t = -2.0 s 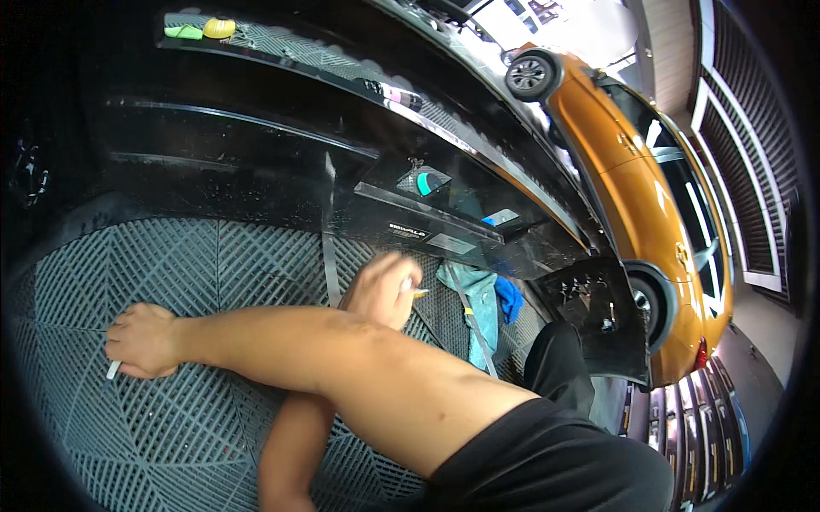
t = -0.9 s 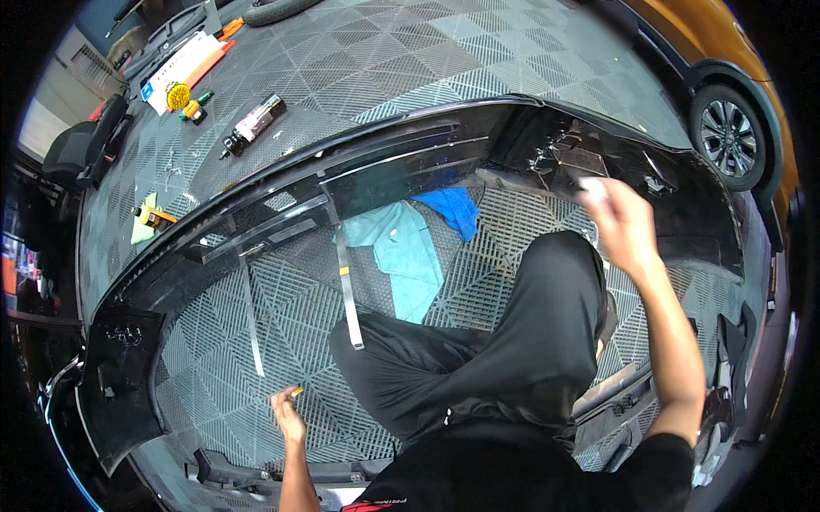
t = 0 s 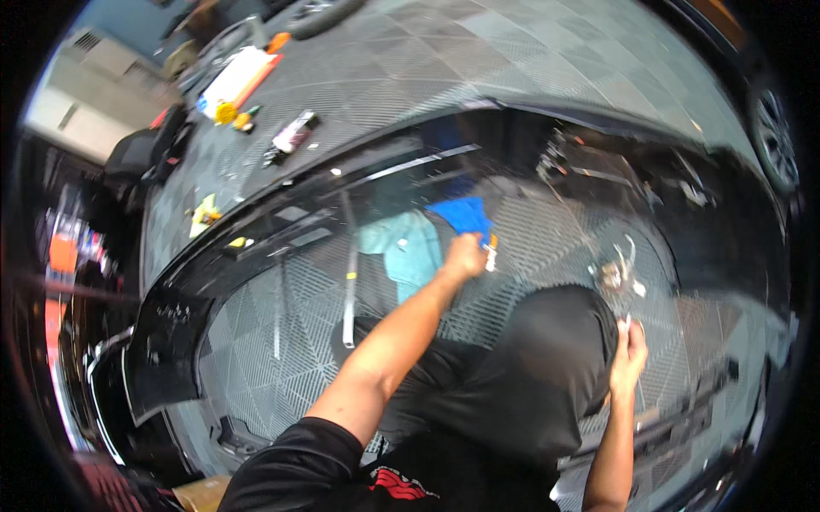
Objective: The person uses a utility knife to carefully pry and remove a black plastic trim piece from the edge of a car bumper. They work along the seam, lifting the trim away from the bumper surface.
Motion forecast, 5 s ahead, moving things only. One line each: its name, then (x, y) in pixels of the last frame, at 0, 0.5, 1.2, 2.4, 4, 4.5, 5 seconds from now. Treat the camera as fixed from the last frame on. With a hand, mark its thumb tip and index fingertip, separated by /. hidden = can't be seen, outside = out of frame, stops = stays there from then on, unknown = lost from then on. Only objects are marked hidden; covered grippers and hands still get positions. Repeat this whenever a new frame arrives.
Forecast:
black car bumper: (331, 198) (331, 198) (281, 227) (283, 222) (302, 241) (297, 233) (295, 212)
silver utility knife: (628, 324) (653, 266) (666, 168) (646, 151) hidden (640, 44) outside
left hand: (487, 251)/(483, 242) (635, 186)/(628, 159) (256, 299)/(256, 291) (255, 236)/(253, 239) (264, 248)/(273, 266) (281, 233)/(284, 253) (279, 216)/(283, 241)
right hand: (625, 325)/(620, 327) (641, 264)/(642, 254) (650, 154)/(658, 133) (636, 145)/(647, 111) unknown

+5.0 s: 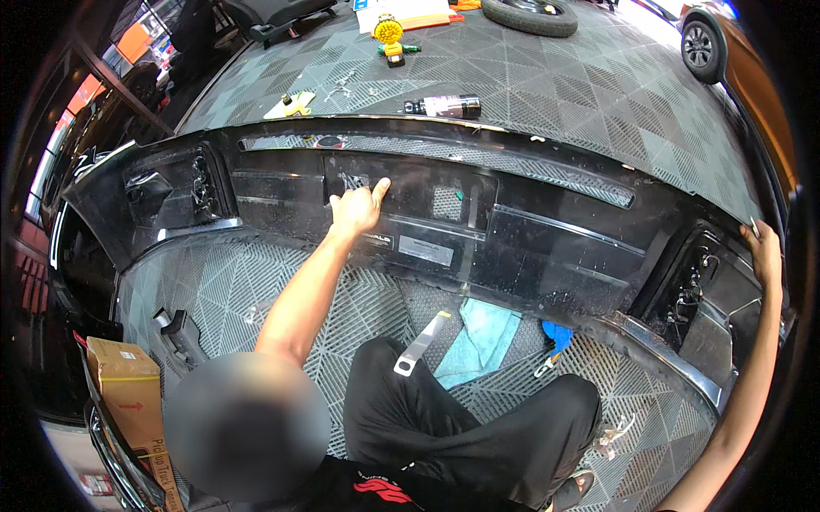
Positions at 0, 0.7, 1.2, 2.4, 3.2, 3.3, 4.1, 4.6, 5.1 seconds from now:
black car bumper: (416, 200) (421, 197) (427, 196) (417, 207) (421, 224) (420, 225) (424, 225) (428, 228) (431, 229)
silver utility knife: (755, 229) (729, 192) (474, 303) (452, 285) (441, 304) (439, 305) (446, 294) (446, 285) (473, 274)
left hand: (388, 182)/(367, 202) (399, 173)/(377, 180) (406, 167)/(384, 178) (395, 175)/(376, 195) (399, 199)/(380, 214) (399, 200)/(381, 215) (401, 203)/(383, 219) (404, 208)/(385, 224) (410, 207)/(391, 224)
right hand: (744, 227)/(754, 235) (725, 192)/(735, 174) (454, 313)/(466, 246) (438, 285)/(440, 278) (426, 301)/(438, 299) (425, 301)/(435, 298) (432, 291)/(431, 273) (431, 282)/(437, 277) (444, 272)/(458, 277)

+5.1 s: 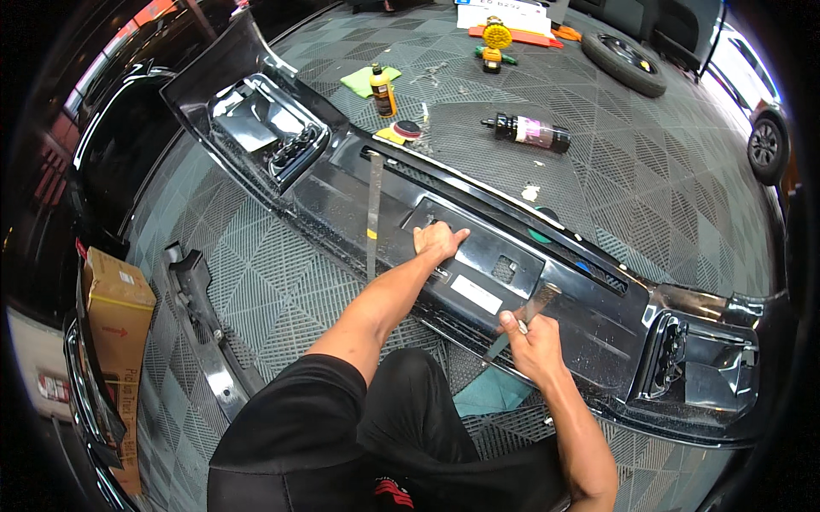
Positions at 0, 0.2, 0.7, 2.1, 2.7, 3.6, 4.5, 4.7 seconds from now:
silver utility knife: (523, 326) (529, 322) (536, 299) (583, 239) (587, 238) (652, 231) (628, 266) (628, 267)
left hand: (469, 232)/(443, 240) (467, 232)/(446, 238) (392, 287)/(390, 282) (321, 292)/(296, 292) stops
right hand: (501, 318)/(507, 323) (508, 309)/(511, 325) (517, 288)/(517, 306) (569, 240)/(587, 243) (582, 243)/(584, 242) (637, 234)/(645, 239) (619, 271)/(626, 274) (620, 271)/(626, 273)

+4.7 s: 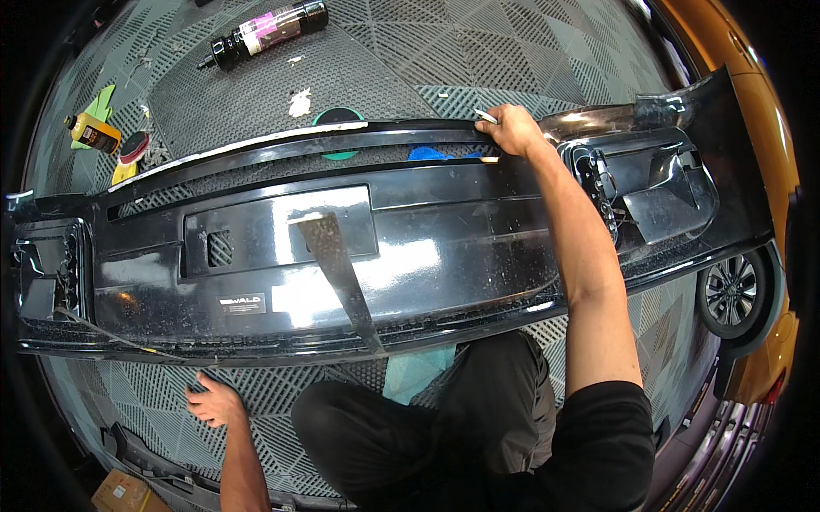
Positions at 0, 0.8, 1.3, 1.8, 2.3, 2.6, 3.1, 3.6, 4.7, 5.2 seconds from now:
silver utility knife: (486, 115) (487, 117) (491, 116) (493, 114) (493, 117) (492, 117) (602, 144) (552, 296) (522, 300) (523, 297)
left hand: (196, 374)/(184, 391) (197, 375)/(185, 392) (196, 374)/(184, 392) (196, 375)/(184, 392) (197, 376)/(184, 392) (196, 374)/(184, 392) (196, 382)/(192, 386) (483, 128)/(464, 108) (472, 137)/(442, 122) (468, 127)/(446, 119)
right hand: (479, 126)/(486, 124) (477, 126)/(491, 122) (479, 129)/(492, 123) (480, 129)/(496, 122) (480, 125)/(496, 123) (480, 125)/(495, 123) (582, 153)/(573, 155) (552, 267)/(530, 277) (515, 288)/(496, 301) (517, 284)/(498, 298)

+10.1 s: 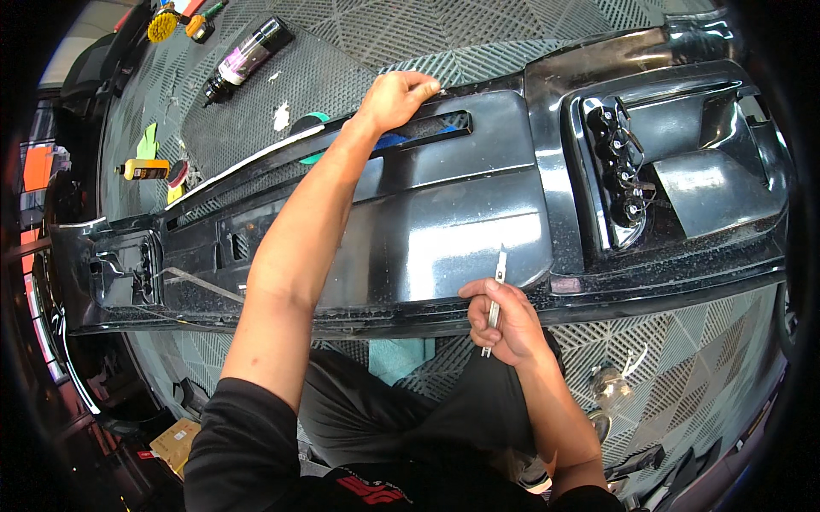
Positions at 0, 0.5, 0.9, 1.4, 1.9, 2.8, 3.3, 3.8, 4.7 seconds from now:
silver utility knife: (495, 302) (496, 302) (495, 302) (495, 302) (500, 302) (337, 99) (322, 113) (331, 119) (350, 116)
left hand: (442, 91)/(428, 90) (446, 95)/(429, 91) (453, 83)/(426, 90) (446, 98)/(438, 90) (414, 77)/(413, 73) (257, 346)/(254, 364) (258, 346)/(256, 365) (257, 346)/(255, 365) (267, 341)/(261, 362)
right hand: (489, 280)/(464, 293) (490, 280)/(463, 294) (490, 281)/(463, 295) (489, 281)/(463, 295) (508, 270)/(472, 290) (343, 95)/(342, 89) (323, 116)/(324, 109) (332, 129)/(333, 116) (347, 128)/(353, 112)

